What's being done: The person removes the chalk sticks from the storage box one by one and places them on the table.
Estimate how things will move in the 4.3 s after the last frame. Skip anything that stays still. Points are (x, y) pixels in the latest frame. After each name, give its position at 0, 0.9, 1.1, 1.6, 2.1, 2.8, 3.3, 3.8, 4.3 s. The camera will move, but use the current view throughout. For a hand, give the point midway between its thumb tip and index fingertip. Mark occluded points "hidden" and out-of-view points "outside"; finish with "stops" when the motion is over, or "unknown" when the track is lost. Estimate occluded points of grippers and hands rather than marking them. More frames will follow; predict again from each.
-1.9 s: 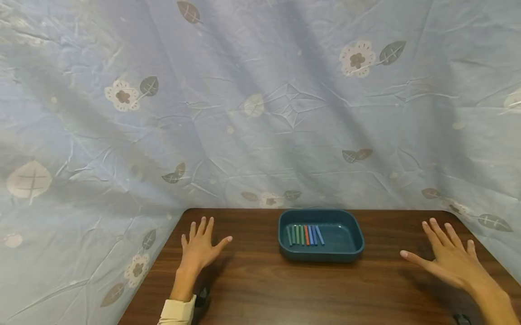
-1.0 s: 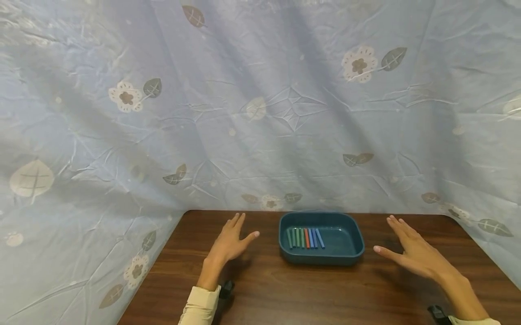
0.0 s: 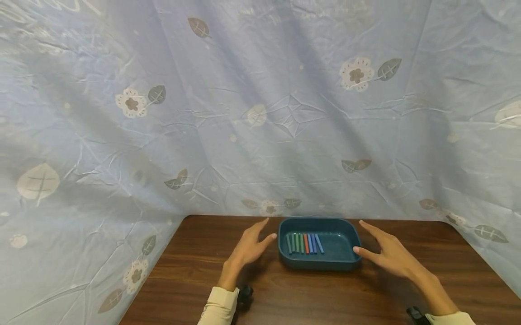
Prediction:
left hand: (271, 225) (277, 227) (278, 228) stops
right hand: (356, 233) (338, 230) (334, 229) (328, 229) (323, 231) (317, 237) (317, 241) (317, 243) (315, 239)

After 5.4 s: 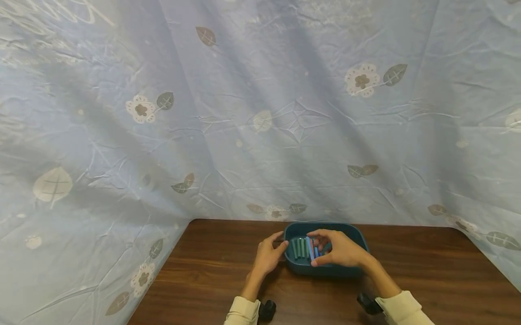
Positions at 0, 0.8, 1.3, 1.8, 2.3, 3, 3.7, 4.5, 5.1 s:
light blue chalk stick: (311, 250) (302, 270) (300, 281) (299, 286) (300, 289) (300, 295) stops
right hand: (309, 247) (300, 267) (298, 278) (297, 283) (297, 286) (299, 293) (298, 295) (299, 288) (299, 274)

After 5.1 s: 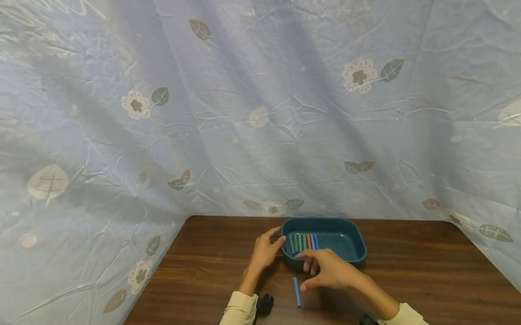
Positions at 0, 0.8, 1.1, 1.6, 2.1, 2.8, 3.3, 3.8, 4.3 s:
right hand: (296, 270) (309, 241) (311, 238) (313, 238) (315, 239) (316, 243) (315, 243) (312, 237) (308, 234)

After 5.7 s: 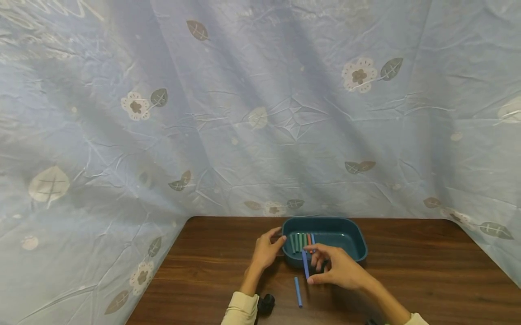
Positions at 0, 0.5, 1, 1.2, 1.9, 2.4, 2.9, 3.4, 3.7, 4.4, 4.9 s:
darker blue chalk stick: (306, 265) (304, 278) (303, 285) (303, 285) (303, 288) stops
right hand: (305, 262) (303, 275) (301, 281) (301, 282) (301, 284) (300, 287) (300, 289) (300, 288) (301, 285) (303, 263) (307, 250)

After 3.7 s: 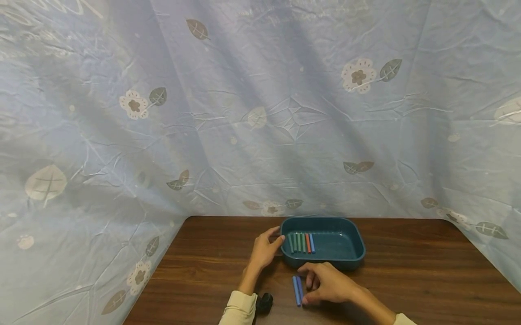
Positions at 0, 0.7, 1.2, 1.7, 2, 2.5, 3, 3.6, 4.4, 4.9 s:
right hand: (299, 285) (302, 263) (306, 250) (309, 240) (309, 237) (309, 236) (310, 242) (310, 244) (311, 241) (310, 235)

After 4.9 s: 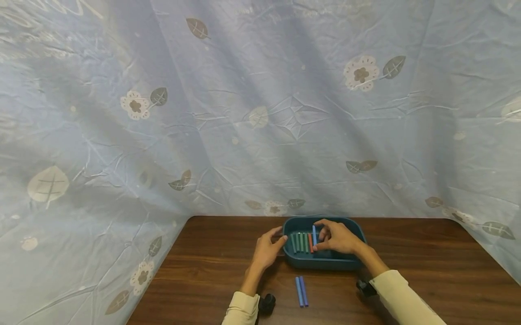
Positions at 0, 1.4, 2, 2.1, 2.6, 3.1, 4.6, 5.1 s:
light blue chalk stick: (314, 236) (307, 253) (308, 269) (308, 270) (308, 281) (310, 283) (303, 297) (303, 297)
right hand: (313, 234) (304, 251) (305, 265) (305, 267) (305, 277) (307, 280) (303, 292) (303, 293)

